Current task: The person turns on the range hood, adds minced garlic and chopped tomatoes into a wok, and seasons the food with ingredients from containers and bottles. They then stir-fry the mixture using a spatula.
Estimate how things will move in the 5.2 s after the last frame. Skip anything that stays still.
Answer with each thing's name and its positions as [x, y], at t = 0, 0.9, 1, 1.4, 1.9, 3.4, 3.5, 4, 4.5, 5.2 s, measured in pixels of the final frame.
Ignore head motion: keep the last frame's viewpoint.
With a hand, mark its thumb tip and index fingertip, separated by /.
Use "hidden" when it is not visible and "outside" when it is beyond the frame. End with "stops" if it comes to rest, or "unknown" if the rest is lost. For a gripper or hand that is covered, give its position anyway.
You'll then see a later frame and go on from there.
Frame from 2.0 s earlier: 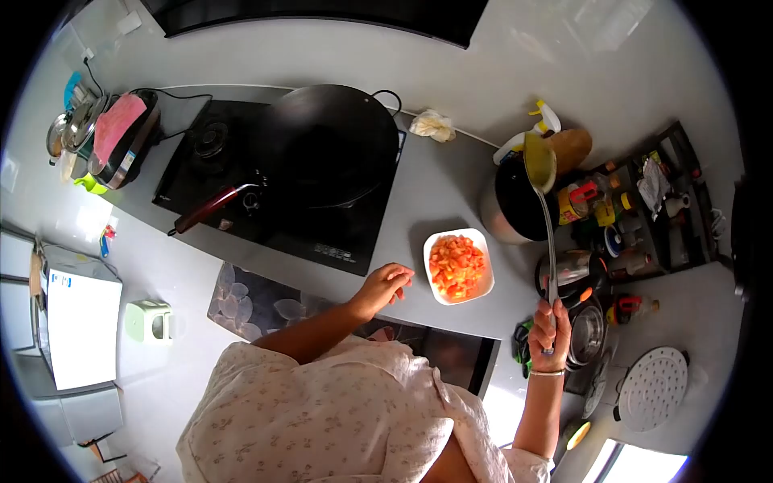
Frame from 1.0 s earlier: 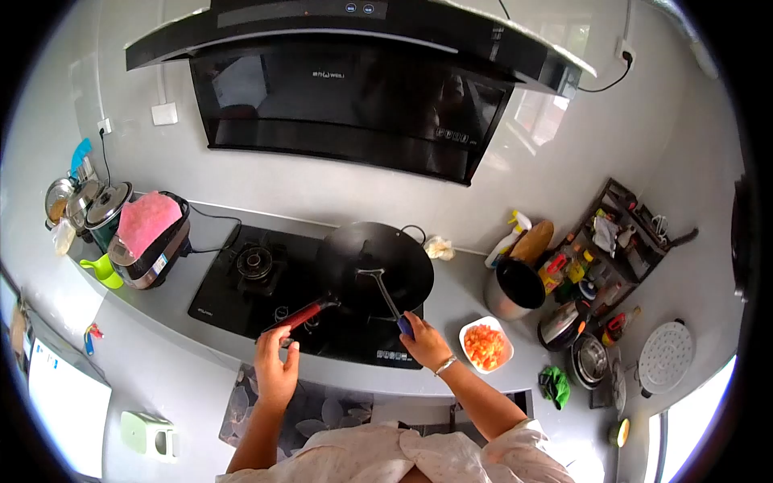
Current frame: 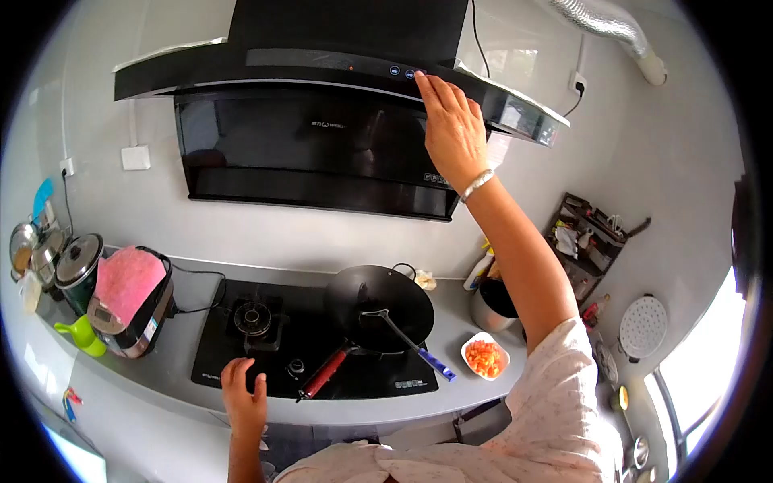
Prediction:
left hand: [261, 378]/[251, 364] [229, 373]/[225, 360] [228, 375]/[223, 362] [218, 382]/[213, 371] [209, 382]/[203, 371] [272, 385]/[272, 376] [285, 390]/[284, 380] [353, 414]/[354, 402] [495, 471]/[501, 466] outside
right hand: [437, 112]/[424, 75] [426, 115]/[416, 72] [416, 111]/[404, 67] [335, 105]/[316, 69] [290, 110]/[275, 71] [408, 323]/[410, 301] [423, 340]/[428, 320] [458, 416]/[464, 398] [510, 479]/[516, 468] outside

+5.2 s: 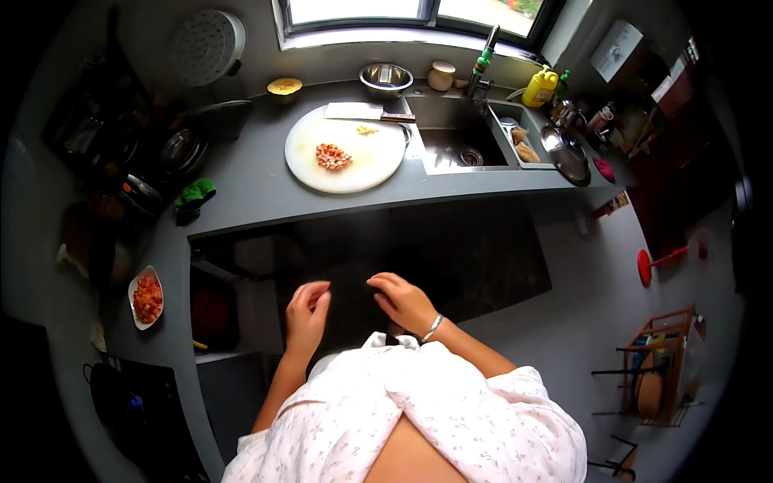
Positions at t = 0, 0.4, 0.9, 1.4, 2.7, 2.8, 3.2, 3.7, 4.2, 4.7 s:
steel cleaver: [362, 111] [362, 111] [362, 111] [357, 113] [380, 131] [374, 131] [366, 131] [373, 105] [368, 118] [374, 124]
minced garlic: [366, 129] [366, 129] [366, 129] [366, 129] hidden hidden [345, 134] [341, 148] [325, 172] [301, 272]
left hand: [326, 295]/[326, 286] [411, 228]/[410, 222] [393, 165]/[391, 161] [378, 155]/[374, 153] [360, 118]/[350, 113] [351, 118]/[342, 116] [336, 124]/[337, 118] [329, 133]/[334, 129] [300, 155]/[311, 155] [323, 289]/[348, 286]
right hand: [380, 296]/[373, 283] [450, 205]/[446, 193] [411, 128]/[405, 115] [397, 117]/[384, 107] [403, 139]/[399, 145] [401, 140]/[397, 140] [413, 144]/[401, 123] [406, 120]/[399, 105] [399, 137]/[387, 124] [392, 186]/[379, 180]

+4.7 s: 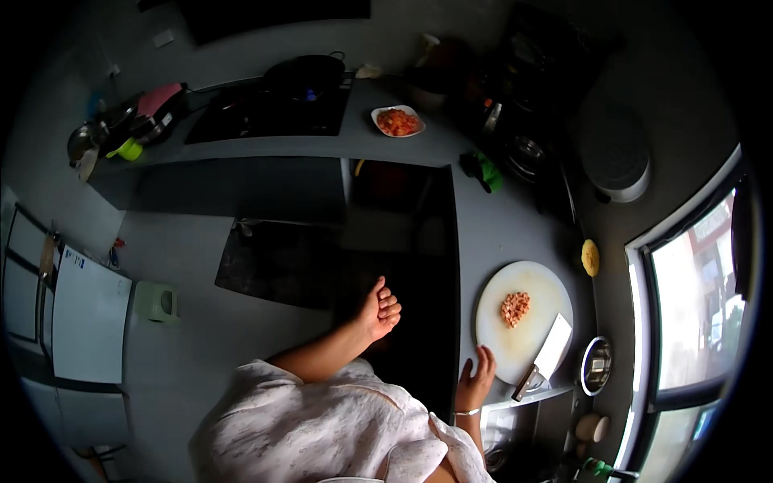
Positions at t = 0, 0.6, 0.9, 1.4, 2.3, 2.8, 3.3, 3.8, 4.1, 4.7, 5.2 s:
minced garlic: [402, 264] [288, 220] [252, 205] [269, 86] [306, 89] stops
left hand: [381, 277]/[379, 299] [267, 237]/[267, 239] [244, 178]/[244, 178] [262, 72]/[269, 74] [283, 54]/[284, 53] [279, 39]/[284, 37] [283, 36]/[294, 28] [285, 45]/[286, 41] [285, 43]/[282, 47] [279, 48]/[280, 47] [239, 60]/[241, 60]
right hand: [472, 361]/[480, 347] [356, 273]/[352, 260] [305, 225]/[302, 213] [341, 185]/[339, 174] [371, 170]/[371, 160] [335, 146]/[336, 139] [316, 145]/[316, 138] [295, 141]/[295, 133] [295, 144]/[294, 136] [281, 133]/[281, 126] [313, 133]/[314, 125]

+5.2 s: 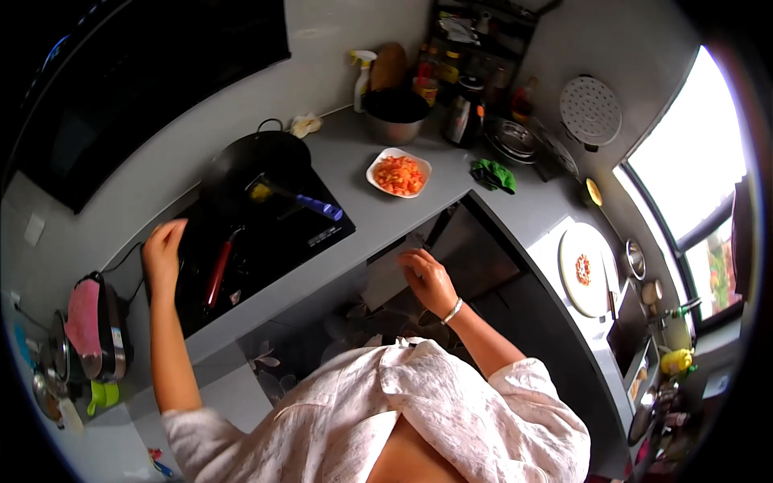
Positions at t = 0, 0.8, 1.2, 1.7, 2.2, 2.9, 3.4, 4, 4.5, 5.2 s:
metal spatula with blue handle: [291, 194] [291, 194] [291, 194] [291, 194] [291, 194] [291, 194] [291, 194] [305, 184] [296, 194] [293, 194]
round red and brown lid: [389, 68] [389, 68] [384, 70] [380, 77] [389, 83] [399, 104] [392, 109] stops
left hand: [182, 224]/[182, 221] [219, 299]/[231, 309] [295, 390]/[306, 390] [337, 392]/[344, 389] [338, 353]/[346, 354] [305, 262]/[313, 273] [236, 217]/[221, 203] [223, 286]/[206, 279] [234, 287]/[224, 288] [268, 287]/[247, 279]
right hand: [409, 271]/[401, 260] [418, 73]/[415, 66] [389, 48]/[382, 39] [394, 48]/[392, 50] [425, 72]/[423, 72] [422, 130]/[418, 123] [320, 199]/[313, 183] [346, 190]/[334, 179] [329, 202]/[319, 191] [321, 200]/[312, 188]

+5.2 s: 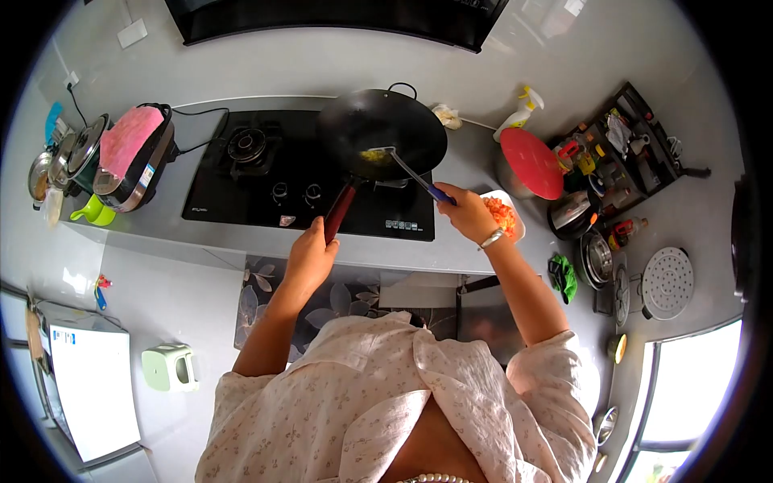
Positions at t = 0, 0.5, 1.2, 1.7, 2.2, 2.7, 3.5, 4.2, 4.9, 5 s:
metal spatula with blue handle: [414, 176] [419, 185] [413, 174] [421, 183] [406, 168] [430, 174] [403, 176] [422, 170] stops
left hand: [336, 242]/[320, 220] [333, 243]/[319, 218] [333, 223]/[347, 222] [328, 223]/[341, 223] [295, 250]/[310, 249] [284, 248]/[284, 273] [253, 253]/[276, 239] [254, 234]/[260, 210] [260, 227]/[256, 221] [268, 215]/[265, 208]
right hand: [439, 204]/[437, 186] [447, 219]/[444, 201] [440, 202]/[437, 184] [448, 214]/[445, 197] [433, 197]/[431, 183] [464, 221]/[460, 204] [428, 214]/[428, 197] [444, 213]/[444, 196] [452, 213]/[451, 196] [453, 216]/[452, 199]

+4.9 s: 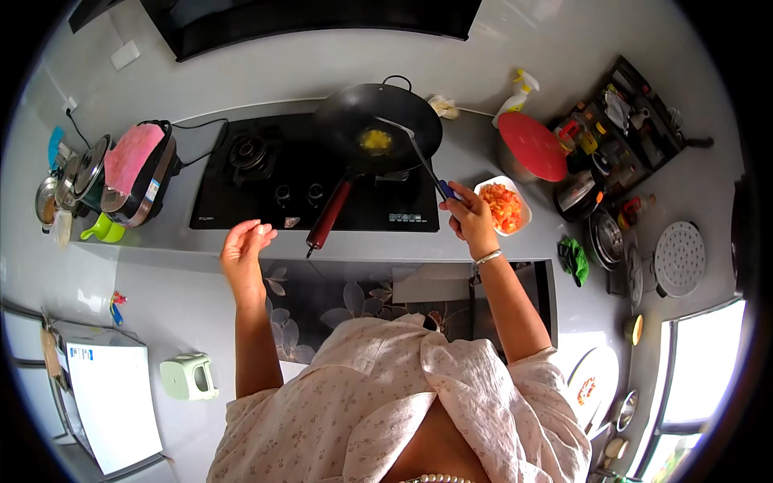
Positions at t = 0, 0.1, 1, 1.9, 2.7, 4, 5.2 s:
metal spatula with blue handle: [424, 161] [424, 161] [423, 165] [394, 182] [395, 171] [378, 174] [390, 182]
white bowl of chopped tomatoes: [502, 205] [502, 205] [502, 205] [502, 205] [502, 205] [502, 204] [521, 188]
left hand: [261, 228]/[257, 223] [267, 215]/[263, 210] [279, 311]/[276, 322] [304, 337]/[304, 340] [304, 346]/[303, 349] [326, 367]/[326, 364] [422, 193]/[424, 205]
right hand: [450, 200]/[449, 184] [451, 203]/[450, 186] [450, 200]/[450, 185] [427, 213]/[425, 195] [419, 196]/[421, 180] [507, 222]/[503, 219] [543, 218]/[534, 214]

